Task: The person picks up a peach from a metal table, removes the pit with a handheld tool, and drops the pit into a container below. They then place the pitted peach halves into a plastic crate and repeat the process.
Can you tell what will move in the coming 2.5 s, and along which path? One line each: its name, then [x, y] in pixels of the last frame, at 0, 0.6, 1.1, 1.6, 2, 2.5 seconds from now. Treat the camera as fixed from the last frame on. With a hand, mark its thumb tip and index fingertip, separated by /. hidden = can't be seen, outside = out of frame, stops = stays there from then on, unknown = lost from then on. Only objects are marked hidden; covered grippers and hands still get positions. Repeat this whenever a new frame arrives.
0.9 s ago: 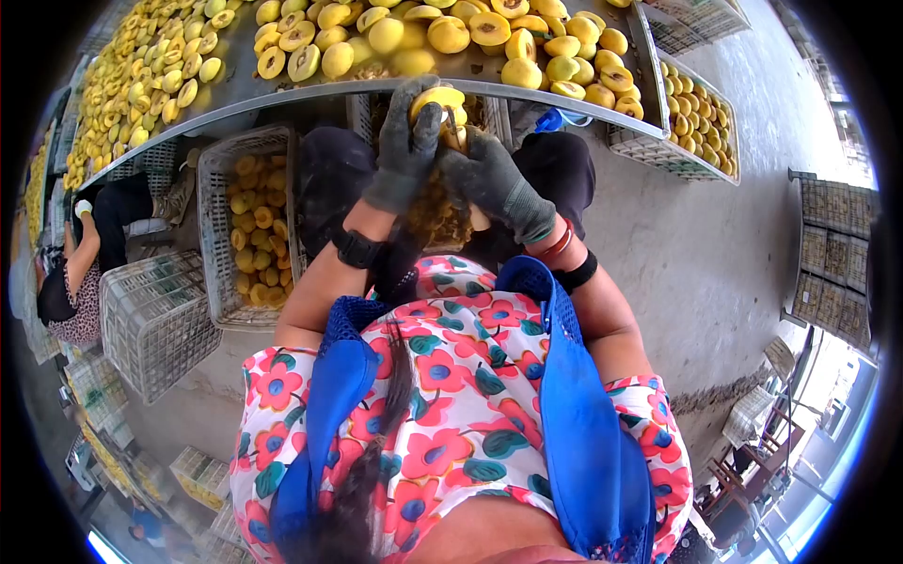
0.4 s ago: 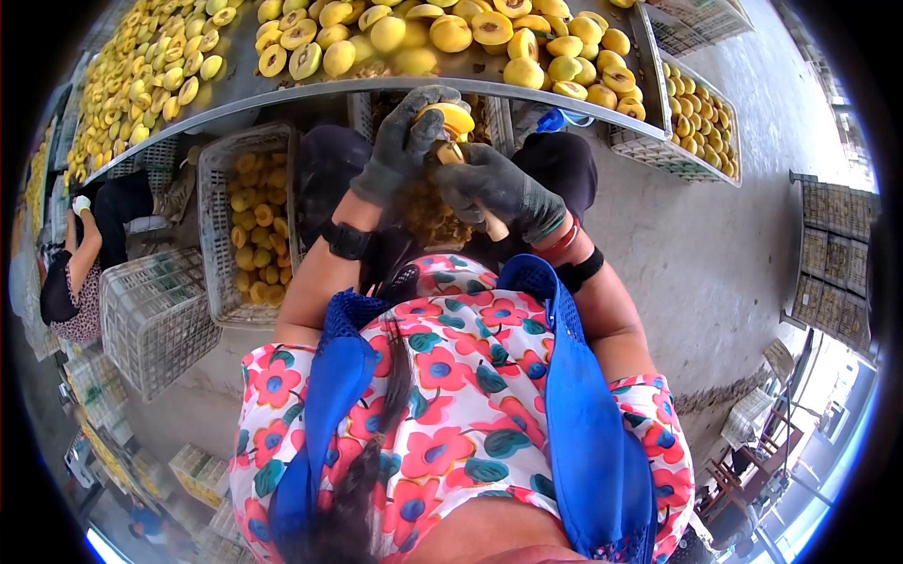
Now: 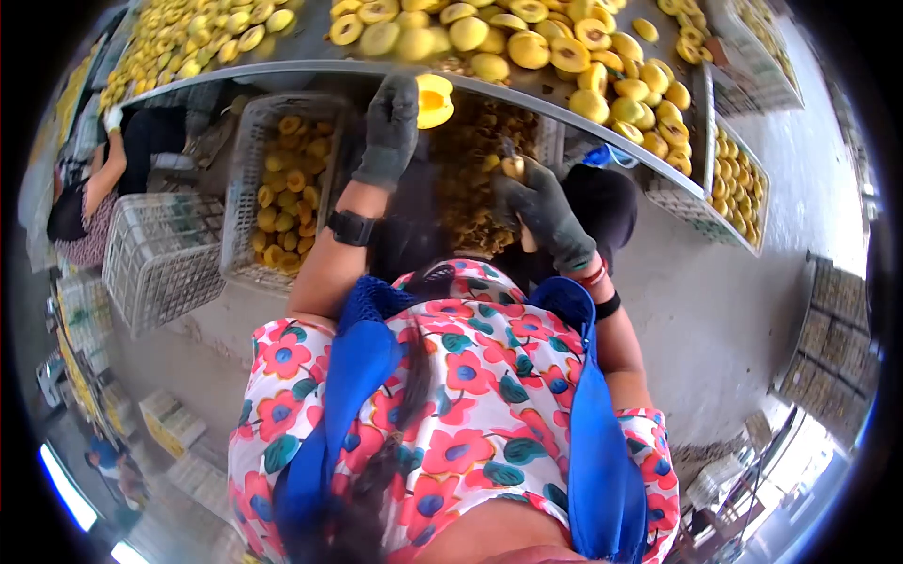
wooden-handled pitting tool: [518, 195] [515, 197] [520, 210] [517, 217] [522, 221] [500, 216]
left hand: [411, 82]/[419, 76] [324, 137]/[304, 129] [306, 193]/[293, 192] [294, 205]/[273, 194] [301, 191]/[288, 188] [342, 191]/[339, 185]
right hand: [497, 183]/[499, 185] [496, 184]/[501, 192] [499, 198]/[508, 203] [499, 210]/[505, 213] [501, 215]/[512, 216] [486, 220]/[492, 208]

